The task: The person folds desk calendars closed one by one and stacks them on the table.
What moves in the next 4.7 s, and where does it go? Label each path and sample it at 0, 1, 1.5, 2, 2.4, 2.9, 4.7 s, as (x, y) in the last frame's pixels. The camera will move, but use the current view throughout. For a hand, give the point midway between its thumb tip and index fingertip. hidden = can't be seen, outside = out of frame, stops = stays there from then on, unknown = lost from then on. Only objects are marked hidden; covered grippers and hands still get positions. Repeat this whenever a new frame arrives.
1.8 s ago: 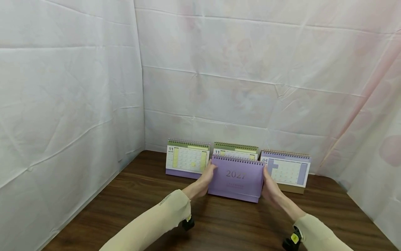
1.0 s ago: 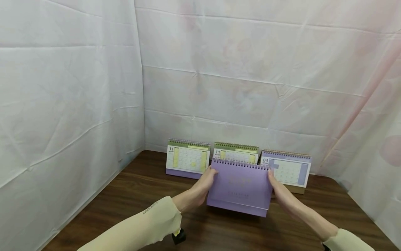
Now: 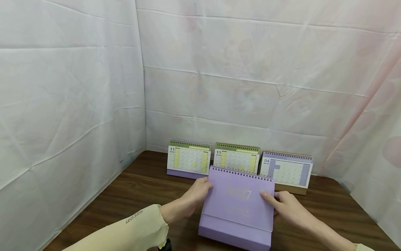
purple spiral desk calendar: (239, 206) (208, 211) (190, 212) (174, 211) (166, 210) (157, 210) (157, 216)
left hand: (213, 187) (189, 186) (175, 180) (163, 182) (155, 183) (148, 184) unknown
right hand: (263, 202) (233, 205) (214, 204) (200, 201) (191, 201) (184, 203) (188, 191)

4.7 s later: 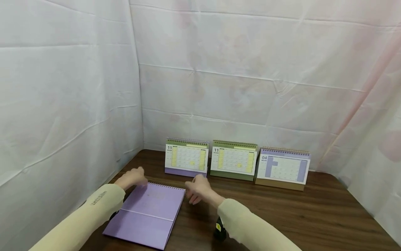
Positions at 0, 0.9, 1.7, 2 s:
right hand: (186, 189) (210, 142) (210, 141) (207, 141)

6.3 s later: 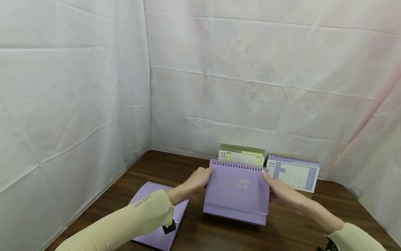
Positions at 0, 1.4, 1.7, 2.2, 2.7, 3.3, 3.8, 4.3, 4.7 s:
purple spiral desk calendar: (237, 192) (242, 215) (241, 217) (241, 221) (240, 223) stops
left hand: (211, 175) (212, 198) (212, 200) (212, 204) (218, 201) (241, 226) unknown
right hand: (260, 179) (262, 201) (262, 201) (261, 200) (257, 200) (239, 220) stops

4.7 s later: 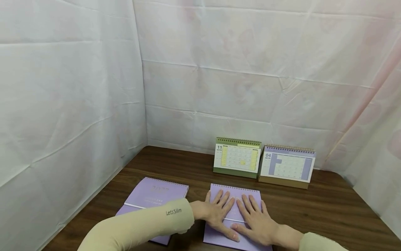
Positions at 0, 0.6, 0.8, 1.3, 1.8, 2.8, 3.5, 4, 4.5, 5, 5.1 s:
purple spiral desk calendar: (235, 215) (237, 217) (237, 217) (235, 216) (215, 205) (172, 199) (159, 199) (155, 201) (161, 208) stops
left hand: (236, 219) (216, 190) (215, 189) (212, 189) (196, 179) (159, 171) (145, 172) (144, 175) (155, 167) (209, 142) (214, 138)
right hand: (236, 213) (259, 200) (261, 202) (258, 203) (240, 193) (202, 183) (189, 183) (187, 185) (195, 178) (238, 142) (242, 137)

